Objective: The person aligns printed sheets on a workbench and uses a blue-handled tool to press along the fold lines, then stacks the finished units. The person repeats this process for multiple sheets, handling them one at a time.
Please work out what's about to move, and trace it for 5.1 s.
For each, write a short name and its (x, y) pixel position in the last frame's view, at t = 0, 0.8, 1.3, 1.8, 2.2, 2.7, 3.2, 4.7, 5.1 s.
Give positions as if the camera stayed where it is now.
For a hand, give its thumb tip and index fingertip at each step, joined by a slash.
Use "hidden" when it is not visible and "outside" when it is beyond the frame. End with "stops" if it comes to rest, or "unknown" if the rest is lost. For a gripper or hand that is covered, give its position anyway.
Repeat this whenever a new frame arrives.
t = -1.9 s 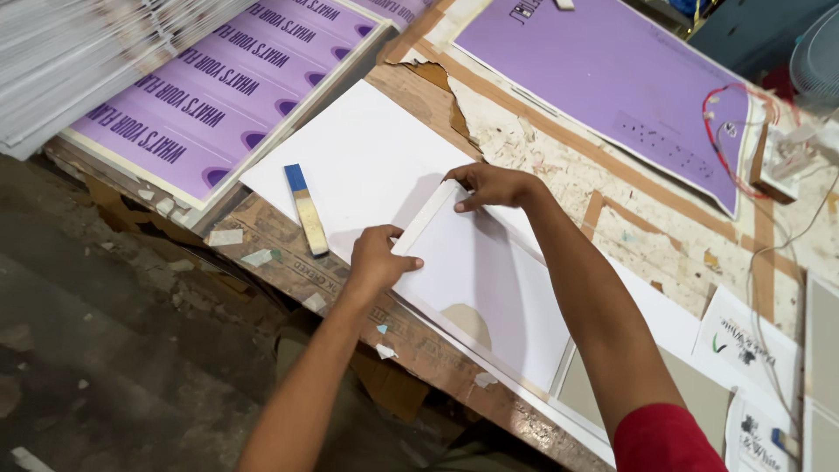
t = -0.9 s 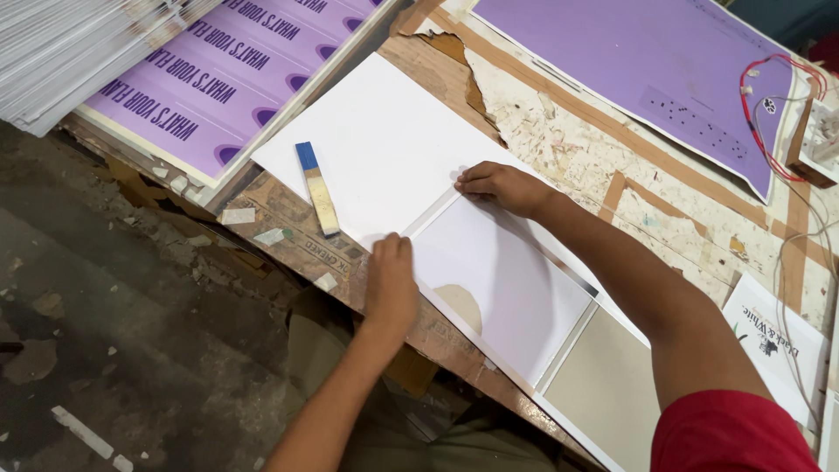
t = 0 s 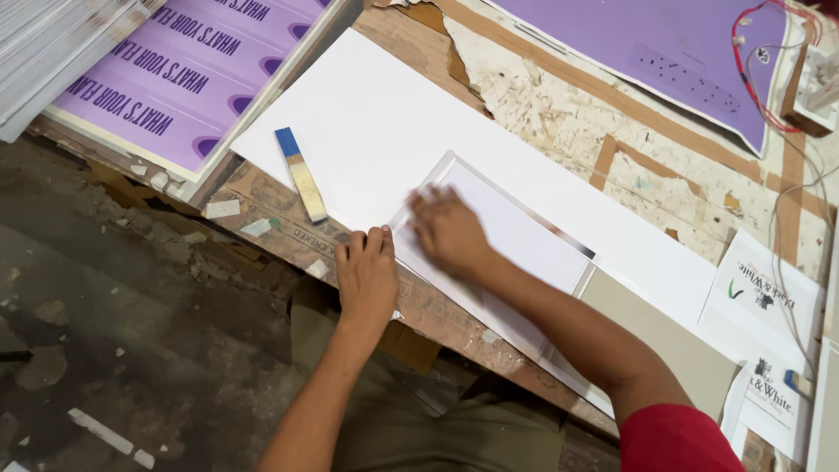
blue-handled flat creasing tool: (300, 174) (300, 174) (328, 165) (381, 218) (391, 148) (354, 295) (363, 308) (496, 319) (415, 152)
printed cover with white and grey inner panels: (569, 309) (569, 313) (588, 284) (587, 289) (582, 292) (578, 297) (544, 271) (538, 277) (533, 288)
left hand: (388, 253)/(386, 232) (337, 224)/(323, 206) (321, 191)/(320, 156) (379, 221)/(401, 221) (407, 152)/(411, 143) (353, 312)/(384, 305) (356, 312)/(358, 288) (504, 317)/(496, 312) (418, 152)/(417, 132)
right hand: (412, 226)/(410, 200) (422, 201)/(438, 166) (434, 198)/(431, 182) (443, 197)/(439, 190) (443, 191)/(442, 189) (448, 194)/(449, 194) (454, 139)/(459, 134) (492, 191)/(507, 168) (526, 254)/(563, 227)

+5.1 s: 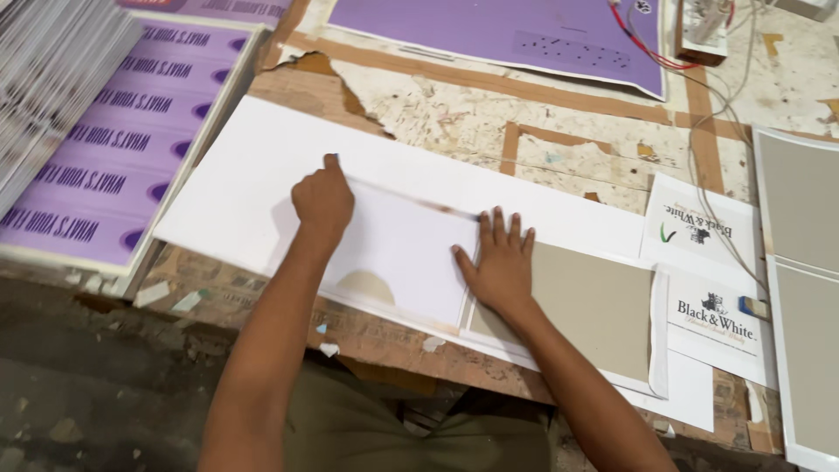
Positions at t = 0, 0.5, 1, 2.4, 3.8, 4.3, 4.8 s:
blue-handled flat creasing tool: (326, 184) (448, 227) (392, 265) (393, 332) (363, 201) (504, 266) (475, 285)
printed cover with white and grey inner panels: (475, 278) (474, 279) (423, 244) (361, 210) (343, 229) (347, 232) (355, 231)
left hand: (333, 181)/(328, 163) (456, 207)/(449, 212) (390, 236)/(384, 229) (397, 336)/(393, 311) (373, 194)/(371, 194) (518, 267)/(508, 262) (495, 300)/(511, 301)
right hand: (457, 248)/(489, 212) (503, 226)/(509, 210) (448, 204)/(450, 205) (415, 268)/(423, 221) (472, 318)/(529, 268) (475, 321)/(530, 271) (474, 368)/(486, 346)

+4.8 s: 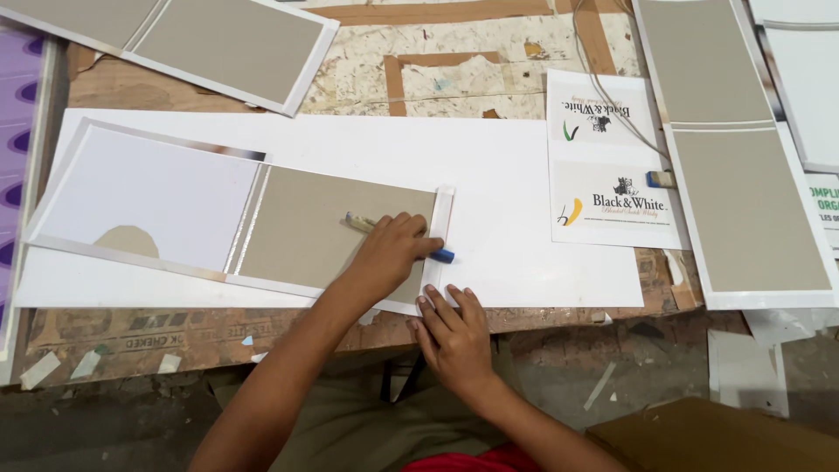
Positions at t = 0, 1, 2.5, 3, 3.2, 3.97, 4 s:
blue-handled flat creasing tool: (399, 240) (409, 208) (381, 307) (326, 339) (208, 317) (385, 345) (386, 343)
printed cover with white and grey inner panels: (249, 218) (247, 218) (229, 212) (239, 201) (235, 201) (248, 215) (249, 214)
left hand: (422, 249)/(439, 246) (426, 220)/(450, 208) (407, 341)/(429, 328) (350, 368)/(370, 351) (227, 300)/(223, 273) (384, 342)/(387, 321) (385, 343)/(389, 323)
right hand: (416, 322)/(422, 297) (422, 322)/(437, 314) (422, 350)/(430, 268) (417, 348)/(432, 268) (418, 350)/(432, 269) (420, 226)/(443, 208) (418, 225)/(442, 209)

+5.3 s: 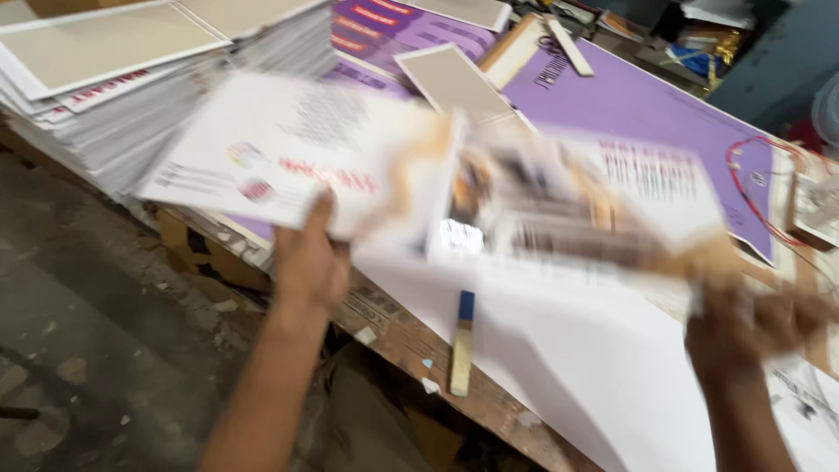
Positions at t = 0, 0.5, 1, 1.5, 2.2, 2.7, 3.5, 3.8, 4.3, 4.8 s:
blue-handled flat creasing tool: (463, 344) (463, 344) (463, 344) (463, 344) (463, 344) (425, 340) (396, 259) (495, 359) (391, 237) (503, 312)
printed cover with white and grey inner panels: (448, 190) (217, 20) (217, 20) (217, 20) (217, 20) hidden hidden hidden hidden hidden
white-edged cover with two grey panels: (478, 108) (478, 108) (471, 120) (469, 124) (507, 208) (539, 319) (535, 317) (537, 316) (500, 350) (502, 352)
left hand: (323, 203)/(318, 187) (204, 122)/(171, 117) (316, 197)/(306, 184) (313, 202)/(310, 206) (322, 196)/(322, 189) (432, 337)/(426, 314) (391, 263)/(397, 247) (485, 364)/(491, 336) (391, 240)/(380, 216) (505, 310)/(503, 294)
right hand: (693, 277)/(728, 279) (476, 189)/(510, 159) (523, 205)/(569, 201) (527, 199)/(572, 161) (618, 264)/(660, 265) (657, 394)/(666, 361) (576, 389)/(573, 343) (574, 390)/(572, 342) (552, 419)/(541, 361) (548, 421)/(539, 362)

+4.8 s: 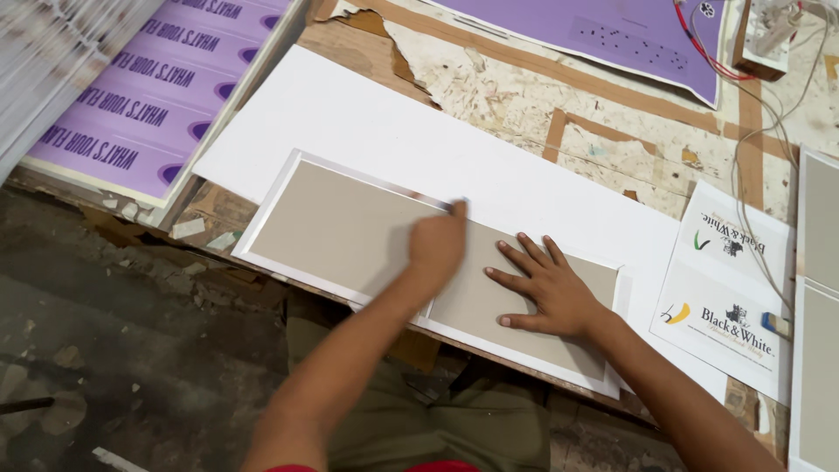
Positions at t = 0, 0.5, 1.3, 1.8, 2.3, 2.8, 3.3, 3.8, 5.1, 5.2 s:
blue-handled flat creasing tool: (448, 227) (369, 184) (451, 218) (505, 247) (397, 295) (477, 331) (484, 245) (507, 196) (504, 257) (503, 258)
white-edged cover with two grey panels: (443, 269) (370, 236) (352, 226) (361, 222) (365, 219) (346, 216) (365, 216) (373, 214) (368, 207) (368, 204)
left hand: (453, 224)/(449, 208) (375, 183)/(365, 169) (457, 220)/(447, 203) (502, 261)/(506, 222) (400, 314)/(398, 267) (485, 342)/(487, 302) (490, 250)/(508, 234) (531, 198)/(540, 189) (514, 265)/(537, 256) (517, 268)/(536, 260)
right hand: (498, 325)/(486, 271) (422, 286)/(417, 227) (528, 283)/(547, 252) (531, 281)/(546, 247) (532, 277)/(550, 251) (521, 260)/(537, 232) (515, 278)/(525, 265) (518, 275)/(526, 264) (516, 311)/(549, 238) (518, 315)/(542, 242)

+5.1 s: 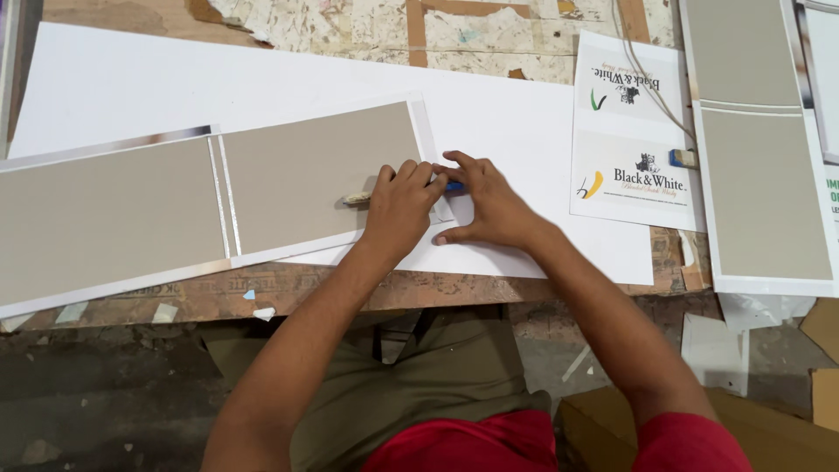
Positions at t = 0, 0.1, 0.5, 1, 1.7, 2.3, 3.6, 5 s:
blue-handled flat creasing tool: (404, 193) (403, 194) (395, 216) (405, 207) (283, 274) (197, 222) (145, 218) hidden
white-edged cover with two grey panels: (223, 198) (222, 193) (218, 191) (223, 190) (271, 182) (401, 169) (396, 164) (166, 79)
left hand: (421, 195)/(441, 177) (424, 198)/(441, 182) (416, 224)/(438, 219) (432, 212)/(449, 200) (303, 248)/(297, 240) (195, 210)/(199, 195) (175, 219)/(199, 200) outside
right hand: (436, 244)/(445, 152) (440, 247)/(440, 159) (445, 252)/(438, 157) (452, 254)/(440, 160) (467, 183)/(466, 154) (350, 180)/(346, 132) (278, 186)/(286, 131) (150, 146)/(107, 69)

